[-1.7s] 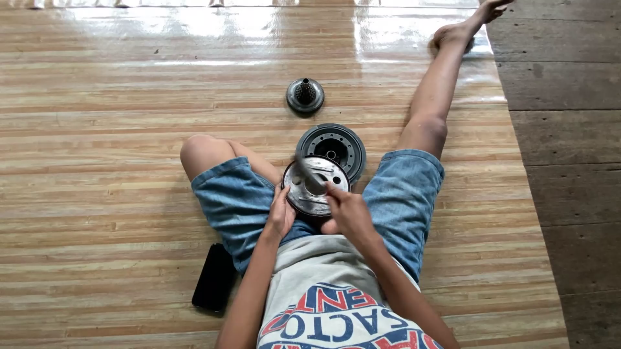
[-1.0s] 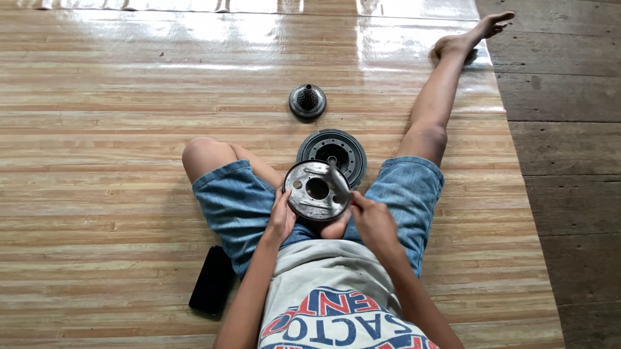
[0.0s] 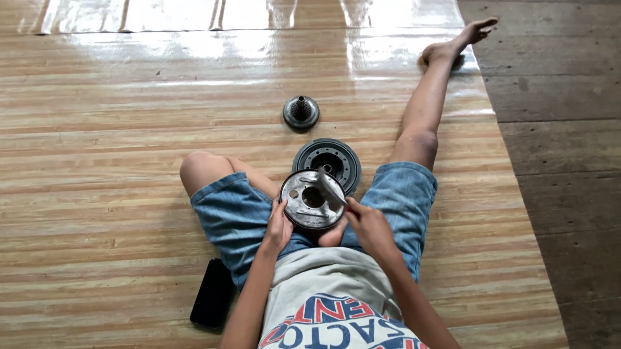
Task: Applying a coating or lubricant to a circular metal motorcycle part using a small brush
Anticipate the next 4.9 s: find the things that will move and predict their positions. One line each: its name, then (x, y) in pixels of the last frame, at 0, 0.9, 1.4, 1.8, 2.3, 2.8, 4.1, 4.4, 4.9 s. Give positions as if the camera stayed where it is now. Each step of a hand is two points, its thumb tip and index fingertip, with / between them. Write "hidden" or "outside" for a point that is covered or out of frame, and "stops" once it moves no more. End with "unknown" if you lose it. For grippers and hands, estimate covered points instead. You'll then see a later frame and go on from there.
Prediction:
wire brush with red handle: (334, 191) (339, 194) (328, 192) (325, 192) (344, 181) (342, 184) (338, 183) stops
left hand: (285, 198)/(286, 193) (288, 198)/(288, 193) (287, 198)/(288, 194) (290, 199)/(290, 195) (281, 171)/(267, 183) (181, 150)/(185, 162) (193, 162)/(187, 176) (191, 162)/(187, 180) (283, 190)/(267, 176)
right hand: (348, 214)/(347, 200) (355, 216)/(357, 201) (342, 214)/(341, 198) (340, 214)/(338, 200) (357, 204)/(357, 192) (352, 208)/(352, 194) stops

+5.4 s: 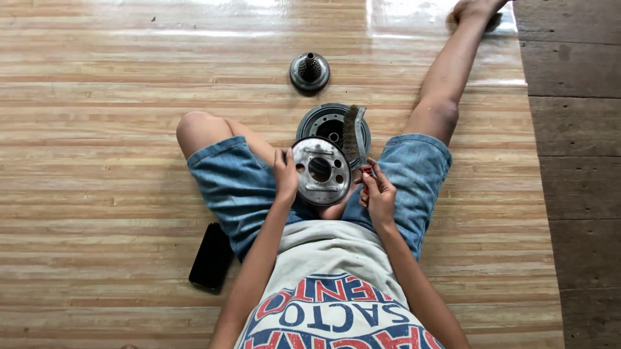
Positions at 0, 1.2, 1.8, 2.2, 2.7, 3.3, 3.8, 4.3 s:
wire brush with red handle: (360, 143) (336, 165) (320, 168) (332, 163) (330, 165) (314, 169) (318, 169) (327, 166)
left hand: (289, 151)/(282, 146) (284, 163)/(277, 160) (284, 162)/(279, 160) (283, 162)/(282, 160) (282, 158)/(269, 160) stops
right hand: (368, 175)/(372, 160) (346, 197)/(348, 179) (332, 198)/(330, 183) (340, 195)/(340, 176) (339, 194)/(340, 178) (325, 199)/(324, 181) (331, 196)/(331, 180) (341, 192)/(340, 175)

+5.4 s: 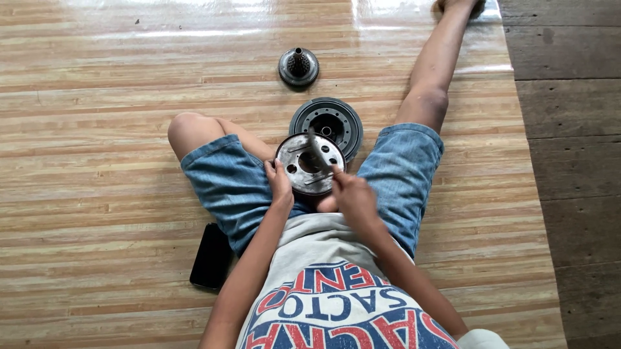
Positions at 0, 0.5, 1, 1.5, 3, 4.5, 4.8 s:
wire brush with red handle: (321, 157) (314, 162) (302, 163) (314, 156) (304, 161) (322, 154) (312, 158)
right hand: (333, 184)/(330, 168) (323, 188)/(322, 170) (317, 191)/(315, 175) (326, 185)/(324, 167) (319, 188)/(320, 172) (339, 180)/(340, 162) (327, 185)/(329, 168)

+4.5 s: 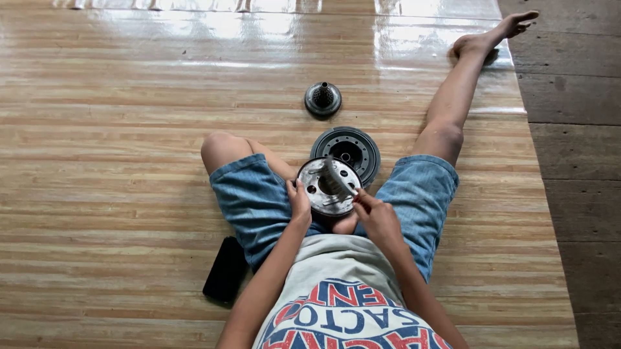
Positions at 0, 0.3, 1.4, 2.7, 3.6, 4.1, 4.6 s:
wire brush with red handle: (341, 180) (331, 184) (340, 185) (332, 188) (327, 182) (329, 183) (334, 184)
right hand: (355, 205)/(356, 189) (344, 210)/(346, 194) (350, 208)/(351, 195) (342, 213)/(343, 198) (340, 209)/(341, 194) (340, 210)/(342, 195) (344, 210)/(347, 198)

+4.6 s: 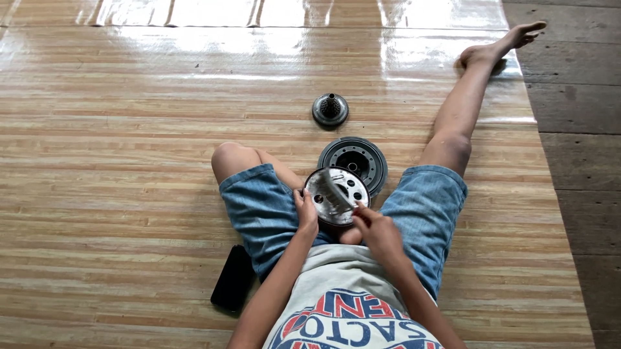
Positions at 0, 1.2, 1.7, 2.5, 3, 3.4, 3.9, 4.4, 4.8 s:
wire brush with red handle: (341, 194) (334, 195) (343, 195) (338, 195) (347, 197) (345, 197) (355, 194) stops
left hand: (305, 186)/(293, 186) (304, 187)/(291, 187) (303, 187)/(291, 189) (304, 188)/(291, 189) (304, 189)/(292, 190) (305, 187)/(291, 189) (303, 188)/(291, 190) (306, 194)/(310, 191) (307, 194)/(311, 191)
right hand: (350, 220)/(353, 208) (344, 221)/(347, 204) (352, 222)/(356, 206) (347, 220)/(350, 205) (357, 219)/(362, 205) (354, 220)/(357, 206) (366, 218)/(369, 203) (361, 221)/(364, 207) (366, 220)/(370, 205)

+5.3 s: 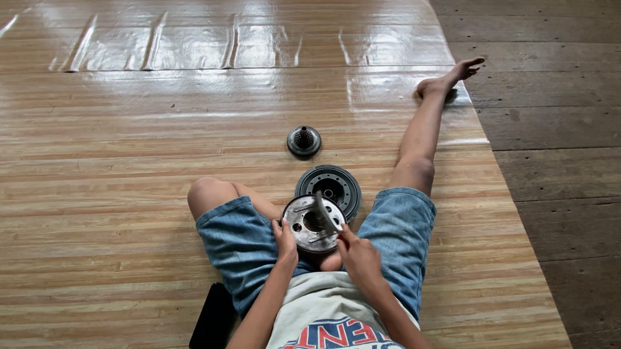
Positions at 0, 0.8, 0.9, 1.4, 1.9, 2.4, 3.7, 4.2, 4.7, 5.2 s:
wire brush with red handle: (329, 216) (331, 216) (331, 215) (318, 218) (308, 223) (310, 221) (320, 223) (320, 222) (308, 225) (313, 222)
left hand: (284, 221)/(288, 218) (284, 221)/(287, 218) (284, 221)/(288, 218) (281, 214)/(269, 217) (282, 221)/(286, 217) (282, 222)/(285, 218) (285, 224)/(288, 220) (286, 222)/(281, 217) (285, 223)/(288, 220) (285, 224)/(289, 222)
right hand: (340, 241)/(343, 226) (344, 240)/(347, 226) (341, 242)/(346, 227) (326, 245)/(327, 229) (324, 249)/(324, 231) (325, 247)/(328, 231) (334, 247)/(337, 230) (334, 250)/(338, 233) (323, 252)/(324, 236) (329, 249)/(329, 233)

